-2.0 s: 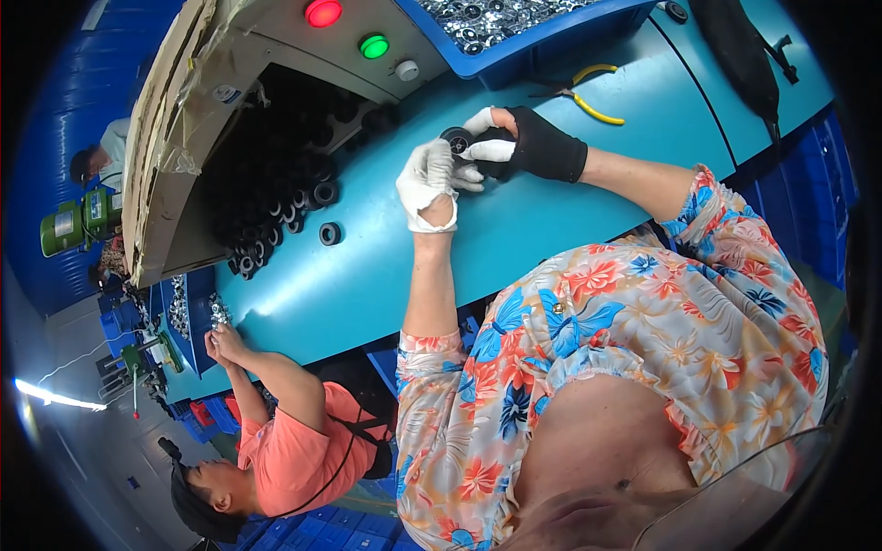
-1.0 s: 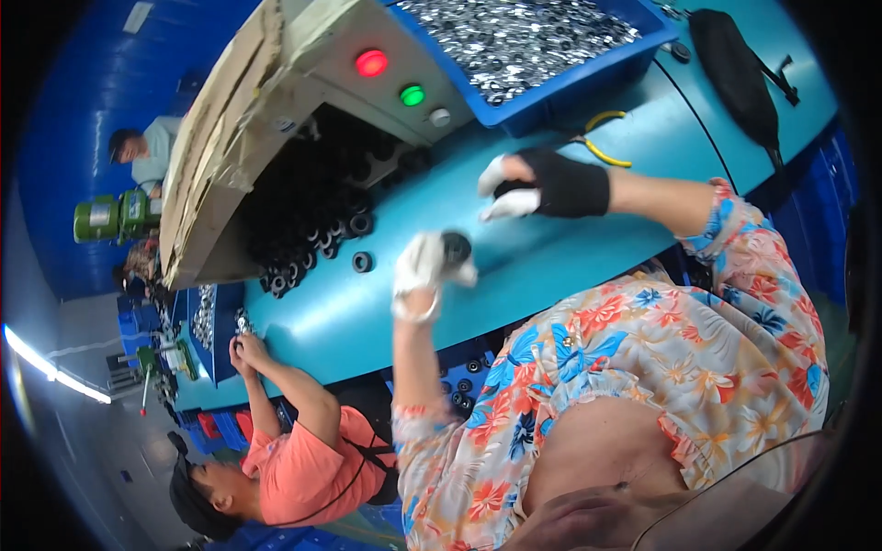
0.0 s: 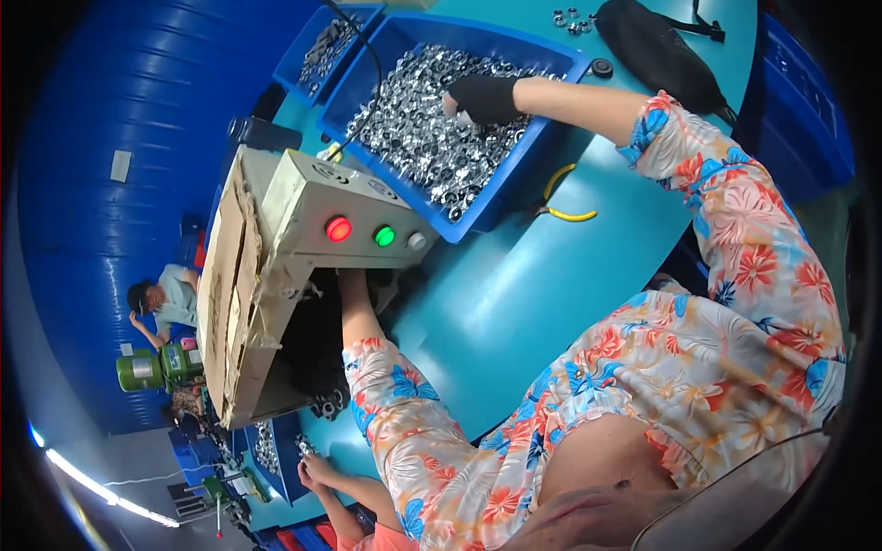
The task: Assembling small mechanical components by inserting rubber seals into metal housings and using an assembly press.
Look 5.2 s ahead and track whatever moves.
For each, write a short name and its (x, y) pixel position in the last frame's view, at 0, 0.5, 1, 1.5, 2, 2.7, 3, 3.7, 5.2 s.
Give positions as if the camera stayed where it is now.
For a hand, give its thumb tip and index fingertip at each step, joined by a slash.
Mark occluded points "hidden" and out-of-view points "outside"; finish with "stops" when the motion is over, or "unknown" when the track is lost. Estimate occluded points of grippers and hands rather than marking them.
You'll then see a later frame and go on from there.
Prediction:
black rubber ring: hidden hidden (453, 301) (468, 290) (470, 278) (465, 281) (481, 283) stops
shiny metal hub: hidden (469, 156) (485, 285) (485, 280) (479, 279) (471, 279) (483, 283) (483, 277) hidden
left hand: (319, 437)/(308, 430) (315, 320)/(302, 308) (427, 304)/(421, 282) (451, 291)/(439, 271) (464, 286)/(463, 268) (447, 288)/(460, 270) (463, 283)/(469, 265) (482, 283)/(469, 261) (463, 290)/(478, 272)
right hand: (461, 126)/(453, 121) (478, 177)/(454, 152) (491, 297)/(481, 284) (490, 294)/(481, 284) (484, 285)/(479, 280) (483, 278)/(474, 275) (483, 278)/(476, 270) (489, 287)/(471, 267) (485, 292)/(491, 279)

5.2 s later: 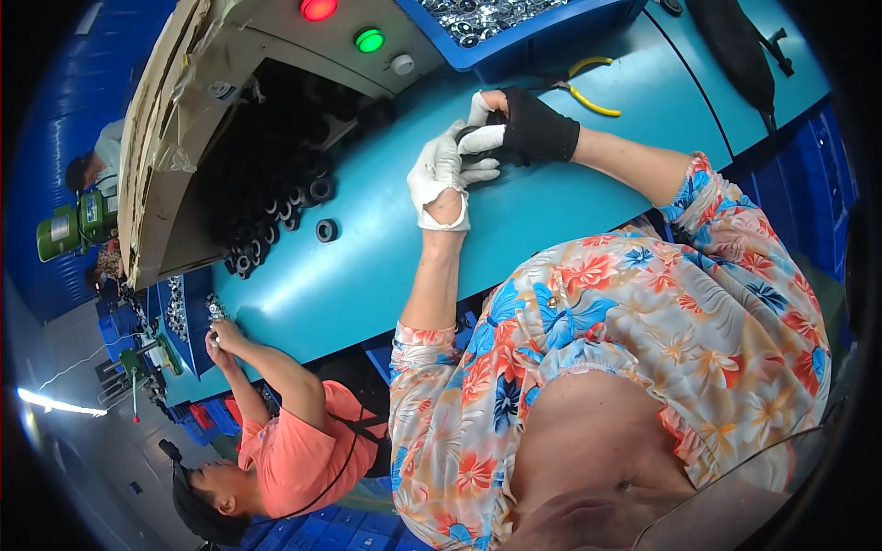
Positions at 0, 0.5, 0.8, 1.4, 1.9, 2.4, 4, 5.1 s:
black rubber ring: (467, 139) (463, 128) (460, 121) (464, 140) (453, 143) (440, 145) hidden hidden
left hand: (445, 138)/(465, 127) (458, 138)/(452, 124) (441, 133)/(440, 119) (446, 140)/(448, 131) (437, 134)/(438, 124) (410, 137)/(434, 139) (348, 294)/(317, 285) (196, 327)/(196, 312)
right hand: (470, 151)/(481, 139) (472, 160)/(470, 146) (452, 123)/(446, 119) (460, 147)/(459, 129) (461, 158)/(455, 138) (453, 157)/(458, 150) outside outside

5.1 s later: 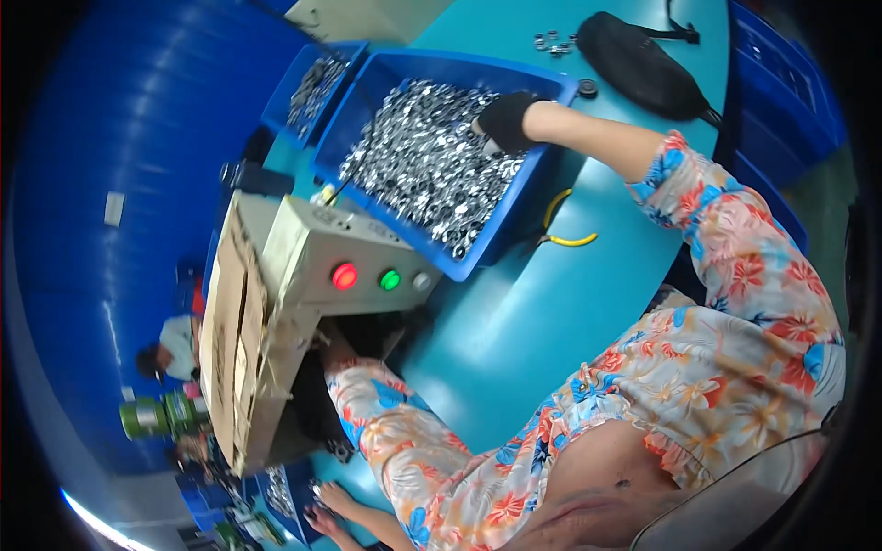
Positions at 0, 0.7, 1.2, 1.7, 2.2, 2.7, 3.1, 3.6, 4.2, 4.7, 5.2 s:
black rubber ring: hidden hidden (438, 327) (475, 300) (475, 303) (477, 311) (471, 311) (465, 307) (462, 307) (482, 306) (496, 305)
shiny metal hub: hidden hidden hidden (483, 284) (488, 285) (488, 288) (482, 294) (484, 295) (485, 288) (482, 306) hidden
left hand: (302, 499)/(301, 488) (308, 432)/(307, 422) (419, 342)/(420, 304) (467, 313)/(460, 285) (462, 314)/(459, 290) (454, 314)/(453, 295) (454, 315)/(467, 297) (444, 321)/(461, 307) (442, 320)/(455, 302) (464, 313)/(478, 291) (492, 307)/(489, 292)
right hand: (490, 154)/(492, 136) (494, 158)/(495, 141) (461, 147)/(440, 140) (489, 300)/(472, 276) (494, 298)/(478, 281) (494, 299)/(477, 282) (490, 292)/(480, 287) (485, 287)/(474, 285) (492, 299)/(474, 284) (494, 314)/(476, 302) (506, 318)/(477, 298)

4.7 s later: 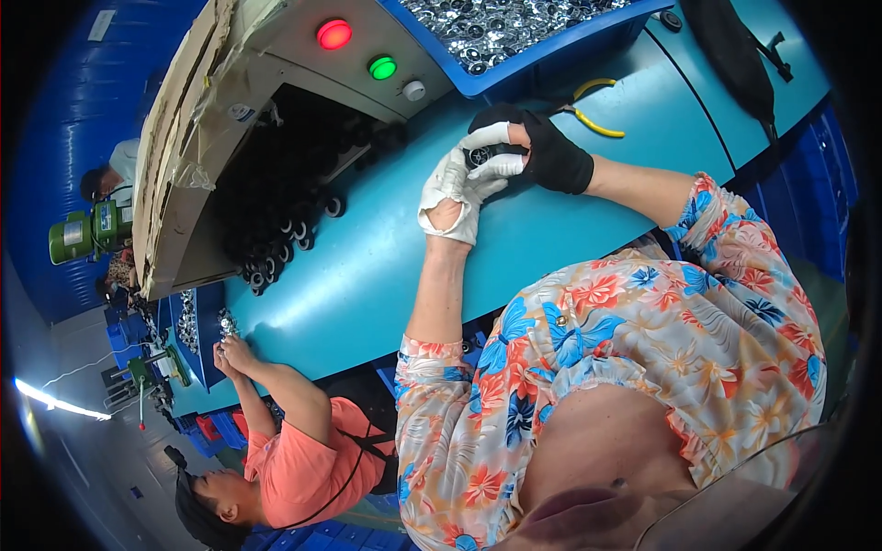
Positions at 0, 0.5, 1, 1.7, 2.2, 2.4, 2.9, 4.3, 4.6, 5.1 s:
black rubber ring: (480, 156) (495, 161) (486, 163) (482, 179) (504, 175) (504, 172) (491, 167) (479, 157) (483, 166) (478, 168)
left hand: (456, 153)/(478, 140) (490, 161)/(490, 146) (498, 173)/(481, 145) (483, 179)/(474, 166) (488, 170)/(488, 169) (486, 167)/(488, 166) (472, 161)/(478, 155) (459, 168)/(458, 155) (473, 168)/(468, 161) (452, 166)/(460, 163)
right hand: (490, 169)/(476, 147) (501, 180)/(480, 142) (498, 184)/(477, 145) (492, 200)/(498, 174) (495, 190)/(514, 167) (492, 190)/(510, 166) (489, 183)/(498, 159) (480, 178)/(473, 158) (485, 184)/(482, 160) (480, 188)/(477, 170)

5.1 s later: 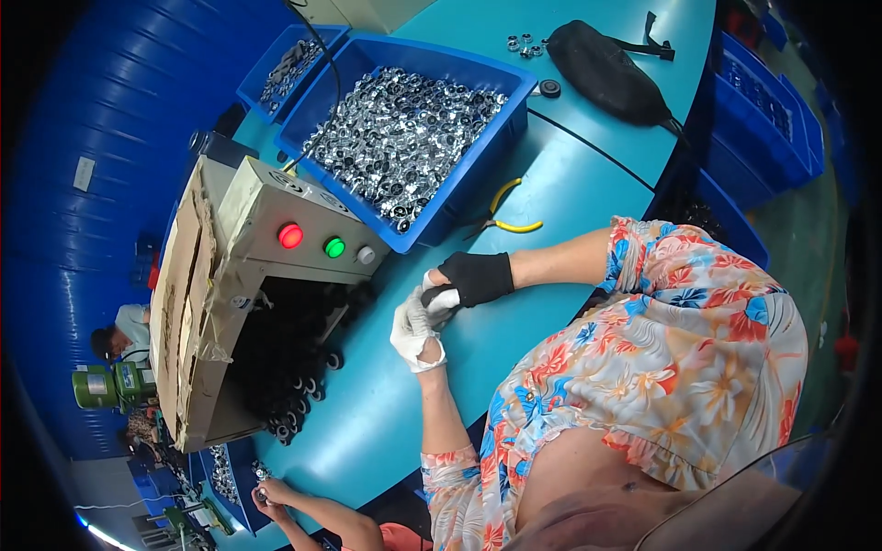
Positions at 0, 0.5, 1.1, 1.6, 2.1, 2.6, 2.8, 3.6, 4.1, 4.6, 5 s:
black rubber ring: (434, 296) (424, 284) (430, 295) (433, 293) (424, 293) (420, 284) (418, 289) (419, 289) hidden hidden hidden
left hand: (414, 302)/(421, 297) (403, 290)/(405, 278) (421, 302)/(418, 294) (416, 295)/(425, 285) (386, 299)/(417, 281) (395, 295)/(414, 283) (397, 296)/(415, 288) (393, 291)/(417, 286) (460, 478)/(460, 478) (321, 329)/(302, 312) (308, 204)/(301, 189)
right hand: (440, 312)/(434, 298) (435, 306)/(414, 283) (440, 313)/(410, 290) (442, 312)/(406, 294) (437, 307)/(407, 292) (436, 291)/(409, 271) (435, 298)/(409, 278) (436, 297)/(411, 276) (442, 300)/(424, 290) (390, 115)/(382, 114) (406, 140)/(406, 125)

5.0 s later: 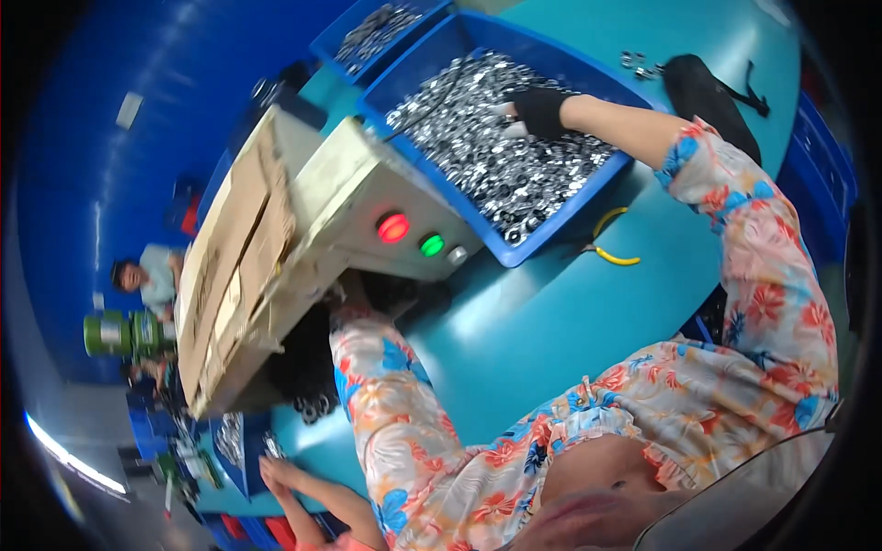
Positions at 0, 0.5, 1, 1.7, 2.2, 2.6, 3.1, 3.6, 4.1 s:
black rubber ring: hidden hidden (422, 302) (504, 282) (504, 285) (501, 285) (502, 283) (505, 281) (514, 286)
left hand: (386, 177)/(378, 159) (371, 149)/(372, 131) (404, 295)/(414, 284) (503, 288)/(504, 273) (492, 289)/(488, 268) (488, 290)/(483, 268) (491, 291)/(485, 268) (497, 287)/(486, 267) (507, 287)/(498, 268)
right hand: (506, 136)/(506, 119) (530, 137)/(525, 131) (504, 115)/(495, 106) (524, 294)/(504, 269) (525, 288)/(514, 268) (524, 283)/(516, 262) (522, 285)/(513, 261) (523, 294)/(508, 270) (524, 294)/(514, 275)

